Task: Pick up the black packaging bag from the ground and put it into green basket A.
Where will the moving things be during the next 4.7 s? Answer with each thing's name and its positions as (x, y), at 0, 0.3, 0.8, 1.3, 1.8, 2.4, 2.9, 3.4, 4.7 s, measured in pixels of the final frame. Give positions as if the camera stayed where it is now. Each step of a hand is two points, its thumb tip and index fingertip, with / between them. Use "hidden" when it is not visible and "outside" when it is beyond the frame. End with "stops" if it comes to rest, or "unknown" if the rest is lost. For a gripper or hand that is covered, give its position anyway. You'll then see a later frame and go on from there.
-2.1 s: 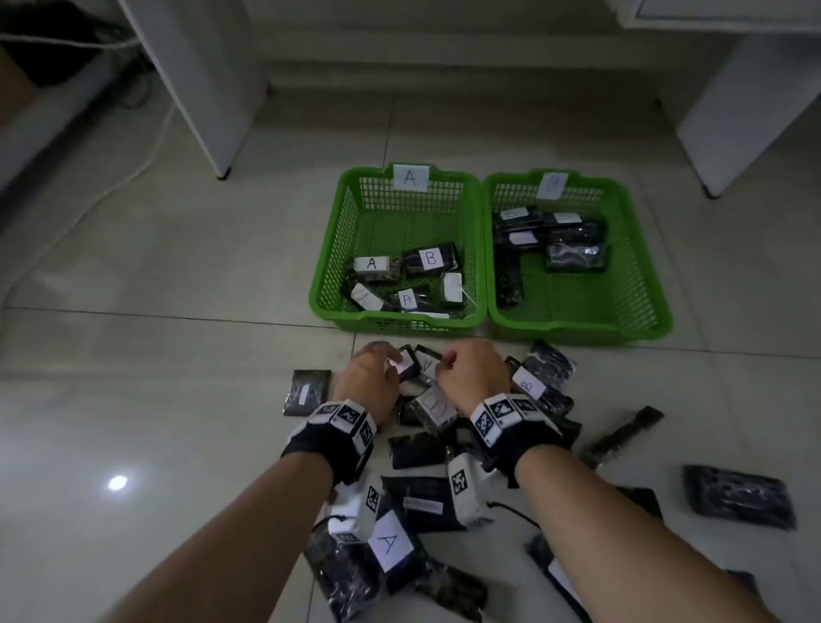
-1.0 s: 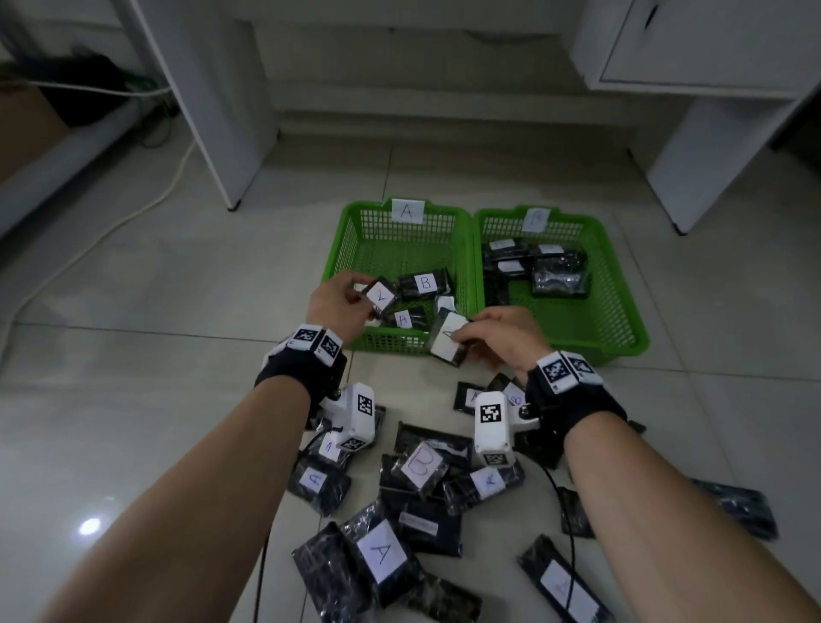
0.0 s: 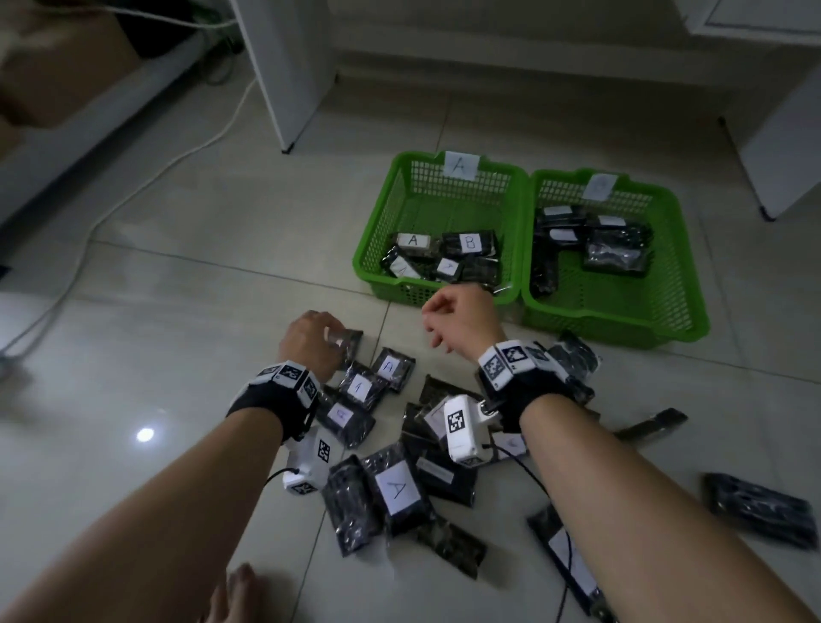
small square black bag labelled A: (346, 344) (337, 360) (325, 335) (373, 244) (398, 270) (398, 270) hidden hidden hidden
small black bag labelled A: (393, 369) (385, 371) (402, 351) (482, 265) (476, 281) (476, 281) hidden hidden hidden
small black bag labelled A: (361, 385) (361, 385) (361, 385) (361, 385) (361, 385) (379, 381) (477, 268) (476, 279) (476, 279)
small black bag labelled A: (344, 419) (344, 419) (344, 419) (344, 419) (344, 419) (341, 428) (378, 250) (429, 257) hidden
medium glossy black bag labelled A: (350, 504) (350, 504) (350, 504) (350, 504) (350, 504) (350, 504) (350, 504) (350, 504) (369, 350)
medium black bag with large A label: (398, 488) (398, 488) (398, 488) (398, 488) (398, 488) (398, 488) (398, 488) (398, 488) (460, 320)
left hand: (334, 347)/(344, 333) (331, 384)/(329, 343) (295, 337)/(312, 338) (342, 248)/(359, 255) (366, 269)/(381, 267) (332, 438)/(324, 408) (362, 265)/(364, 256) (435, 273)/(433, 276) (357, 365)/(348, 355)
right hand: (429, 326)/(422, 327) (402, 390)/(386, 360) (403, 356)/(411, 329) (474, 274)/(496, 258) (425, 321)/(422, 312) (391, 395)/(391, 366) (480, 270)/(485, 262) (484, 333)/(481, 314) (460, 330)/(452, 323)

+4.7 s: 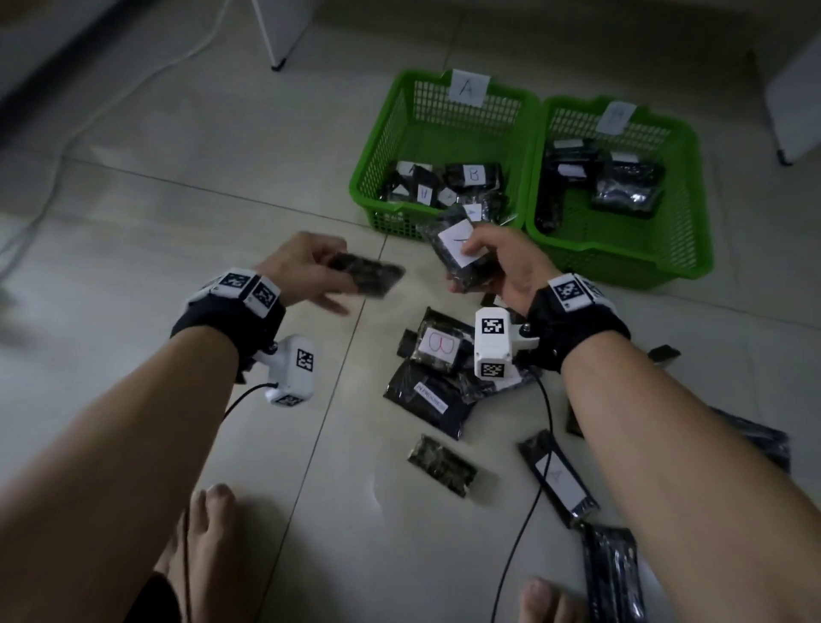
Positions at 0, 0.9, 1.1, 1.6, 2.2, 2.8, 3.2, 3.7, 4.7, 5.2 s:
medium glossy black bag labelled A: (366, 274) (432, 164) (423, 171) (420, 180) stops
medium black bag with large A label: (462, 247) (514, 194) (501, 185) (472, 193) (472, 193) (472, 193) hidden hidden hidden hidden
small black bag labelled A: (502, 295) (502, 295) (502, 295) (502, 295) (502, 310) (501, 226) (501, 202) (479, 193) stops
black bag labelled B: (550, 301) (550, 301) (549, 303) (548, 308) (547, 313) (518, 315) (498, 316) (604, 227) (582, 201) (582, 201)
long black bag labelled A: (557, 323) (557, 323) (557, 323) (557, 323) (557, 323) (543, 325) (508, 351) (508, 351) (520, 266) (505, 209)
small shiny black bag labelled B: (577, 288) (577, 288) (577, 288) (577, 288) (577, 288) (577, 288) (577, 288) (577, 288) (568, 299) (552, 301)
left hand: (353, 290)/(344, 278) (440, 201)/(412, 186) (433, 196)/(420, 183) (455, 229)/(460, 227) (499, 326)/(497, 294) (489, 226)/(490, 215) (487, 210)/(487, 187) (475, 205)/(476, 190) (507, 265)/(517, 267) (496, 232)/(492, 220)
right hand: (461, 255)/(453, 250) (521, 213)/(541, 186) (495, 206)/(518, 183) (542, 255)/(540, 248) (538, 346)/(563, 317) (544, 310)/(551, 318) (505, 327)/(520, 324) (656, 216)/(611, 236) (553, 331)/(575, 294) (605, 302)/(590, 302)

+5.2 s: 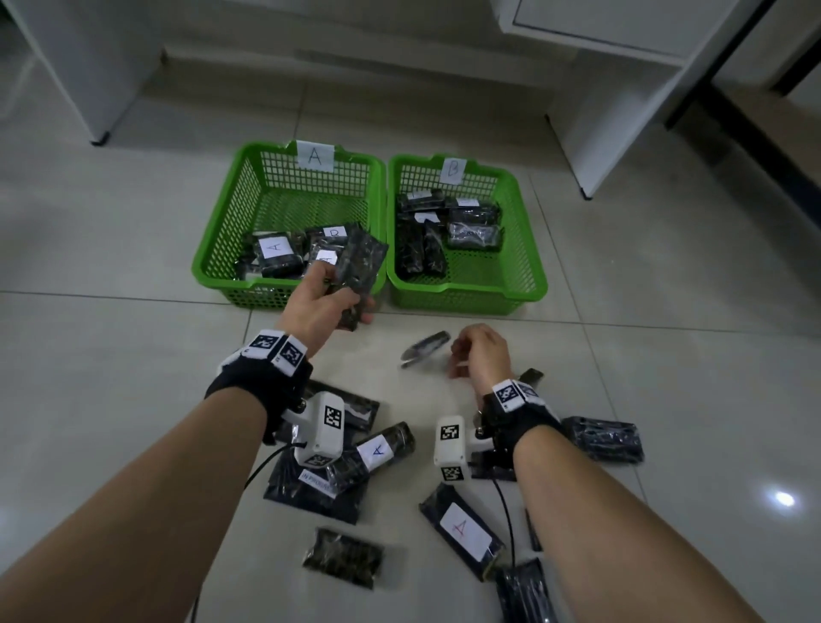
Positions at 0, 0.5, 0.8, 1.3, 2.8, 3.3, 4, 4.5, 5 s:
long black bag labelled A: (358, 271) (344, 267) (333, 242) (323, 245) (307, 239) stops
small shiny black bag labelled B: (425, 348) (375, 335) (362, 342) (408, 289) hidden hidden hidden hidden hidden
small bag with red B label: (314, 421) (314, 421) (314, 421) (314, 421) (270, 272) (296, 190) (468, 263) hidden hidden
long black bag with red A label: hidden hidden hidden hidden (370, 314) (377, 245) (363, 258) stops
long black bag with blue A label: (373, 453) (373, 453) (373, 453) (373, 453) (373, 453) (373, 453) (373, 453) (391, 448) (409, 442)
long slim dark bag: (530, 378) (530, 378) (530, 378) (530, 378) (530, 378) (530, 378) (530, 378) (550, 394) (538, 406)
left hand: (353, 295)/(347, 284) (344, 295)/(323, 250) (340, 273)/(317, 242) (329, 267)/(309, 243) (290, 282)/(268, 263) (294, 195)/(278, 174) (467, 257)/(464, 250) (486, 325)/(480, 311) (405, 459)/(393, 413)
right hand: (471, 340)/(458, 343) (380, 381)/(393, 347) (367, 385)/(358, 339) (445, 279)/(436, 271) (395, 339)/(383, 330) (389, 252)/(388, 242) (510, 281)/(509, 280) (543, 386)/(522, 367) (520, 417)/(531, 405)

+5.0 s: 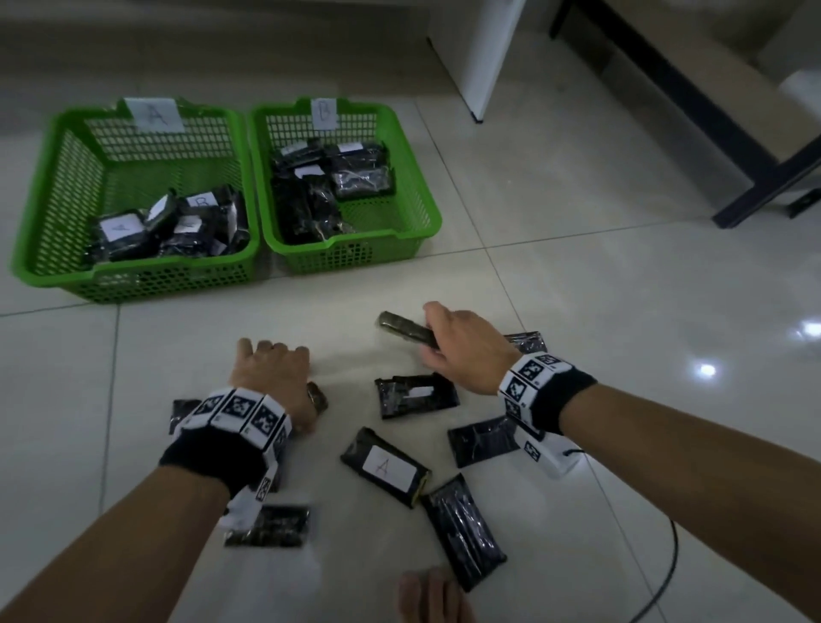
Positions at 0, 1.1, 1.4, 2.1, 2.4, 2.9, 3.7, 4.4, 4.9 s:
long black bag with blue A label: (312, 399) (82, 231) (65, 196) (93, 216) (83, 233) (83, 233) hidden hidden hidden
long slim dark bag: (410, 330) (208, 199) (173, 206) (191, 197) (191, 197) (191, 197) hidden hidden hidden
flat narrow black bag with small label: (187, 414) (187, 414) (187, 414) (187, 414) (190, 412) (198, 343) (188, 203) (206, 219) (206, 219)
large flat black bag: (245, 471) (245, 471) (245, 471) (245, 471) (237, 468) (228, 417) (66, 201) (124, 218) (124, 218)
black bag with blue B label: (417, 394) (417, 394) (417, 394) (417, 394) (417, 394) (417, 394) (417, 394) (417, 394) (431, 372)
thick glossy black bag: (525, 344) (525, 344) (525, 344) (525, 344) (525, 344) hidden hidden hidden (483, 358)
left hand: (315, 417)/(298, 376) (94, 232)/(67, 209) (79, 203)/(57, 186) (126, 257)/(130, 246) (150, 459)/(188, 448) (174, 438)/(174, 422) (51, 237)/(22, 200) (327, 370)/(331, 359) (407, 383)/(402, 366)
right hand: (423, 349)/(433, 335) (230, 223)/(243, 209) (196, 230)/(203, 209) (249, 382)/(230, 359) (244, 427)/(220, 412) (263, 328)/(228, 318) (201, 232)/(207, 205) (373, 334)/(363, 316) (497, 382)/(487, 338)

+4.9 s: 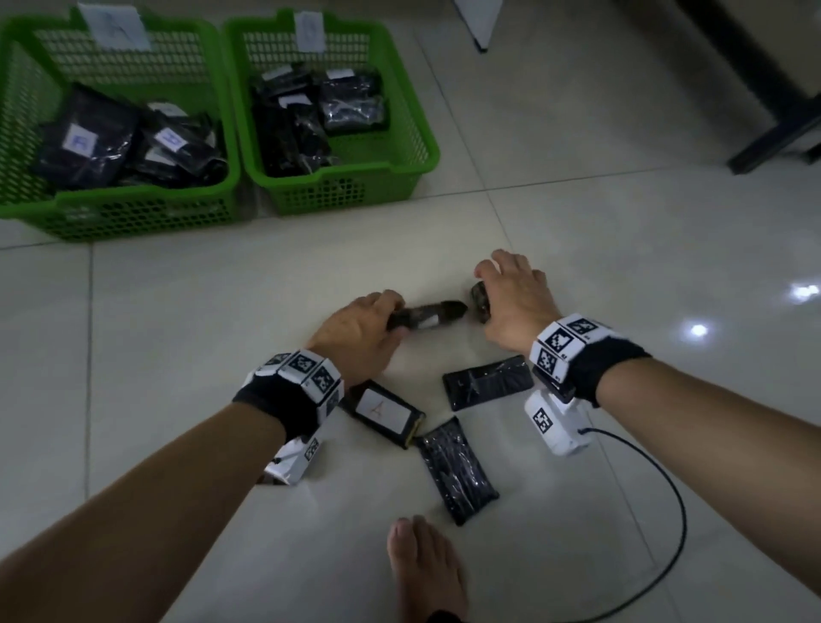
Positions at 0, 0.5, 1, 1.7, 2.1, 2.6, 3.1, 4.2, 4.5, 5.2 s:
black bag with blue B label: (426, 315) (368, 252) (280, 207) (306, 141) stops
thick glossy black bag: (481, 302) (450, 265) (374, 209) (381, 151) stops
small olive-black bag labelled A: (266, 465) (266, 465) (266, 465) (266, 465) (266, 465) (281, 433) (237, 262) (71, 107) (79, 102) (143, 97)
long black bag with red A label: (384, 412) (384, 412) (384, 412) (384, 412) (384, 410) (321, 351) (327, 259) (197, 92) (137, 90) hidden
left hand: (401, 326)/(397, 308) (327, 267)/(345, 275) (276, 229)/(257, 222) (315, 157)/(296, 128) (326, 323)/(312, 312) (262, 445)/(258, 424) (230, 290)/(236, 263) (97, 138)/(50, 98) (92, 131)/(38, 84) (452, 473)/(458, 425)
right hand: (495, 326)/(485, 282) (459, 252)/(440, 260) (368, 210)/(369, 199) (390, 161)/(407, 137) (338, 405)/(373, 367) (291, 362)/(313, 338) (333, 295)/(329, 258) (194, 114)/(180, 75) (158, 118)/(164, 121) (495, 365)/(478, 337)

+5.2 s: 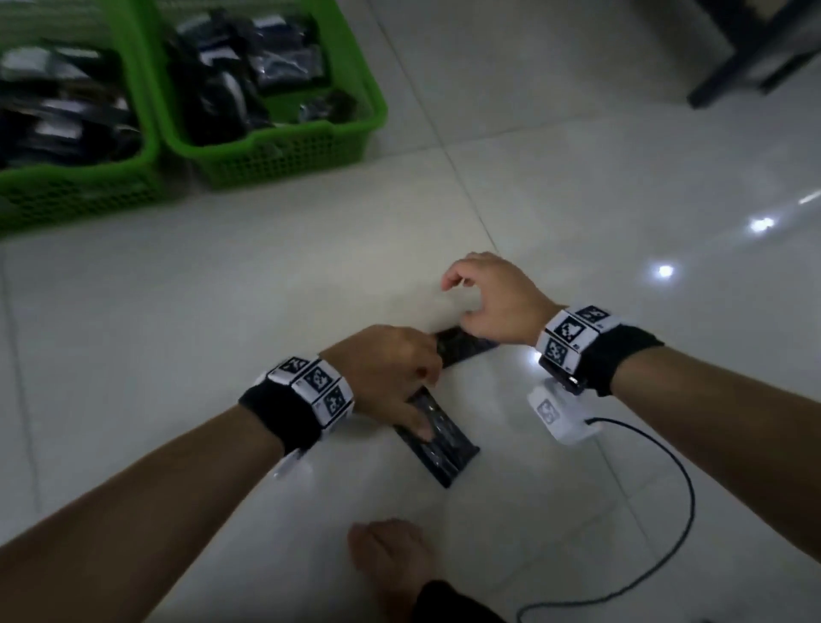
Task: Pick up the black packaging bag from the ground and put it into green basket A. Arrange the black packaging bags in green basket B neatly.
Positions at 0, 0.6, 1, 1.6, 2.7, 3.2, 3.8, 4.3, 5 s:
long glossy black bag labelled B: (436, 437) (293, 217) outside outside (233, 38) (206, 10) (254, 54) (256, 48) outside
flat black bag labelled B: (464, 343) (398, 193) (114, 91) outside (230, 109) stops
left hand: (423, 439)/(427, 392) (250, 212)/(252, 239) outside outside (172, 9)/(177, 28) outside (225, 31)/(230, 8) (217, 29)/outside outside
right hand: (460, 327)/(442, 301) (400, 197)/(378, 191) (141, 138)/(87, 76) (102, 11)/outside (253, 23)/(256, 27) outside/(260, 2) (267, 46)/(262, 30) (276, 46)/(261, 16) (235, 51)/(219, 51)

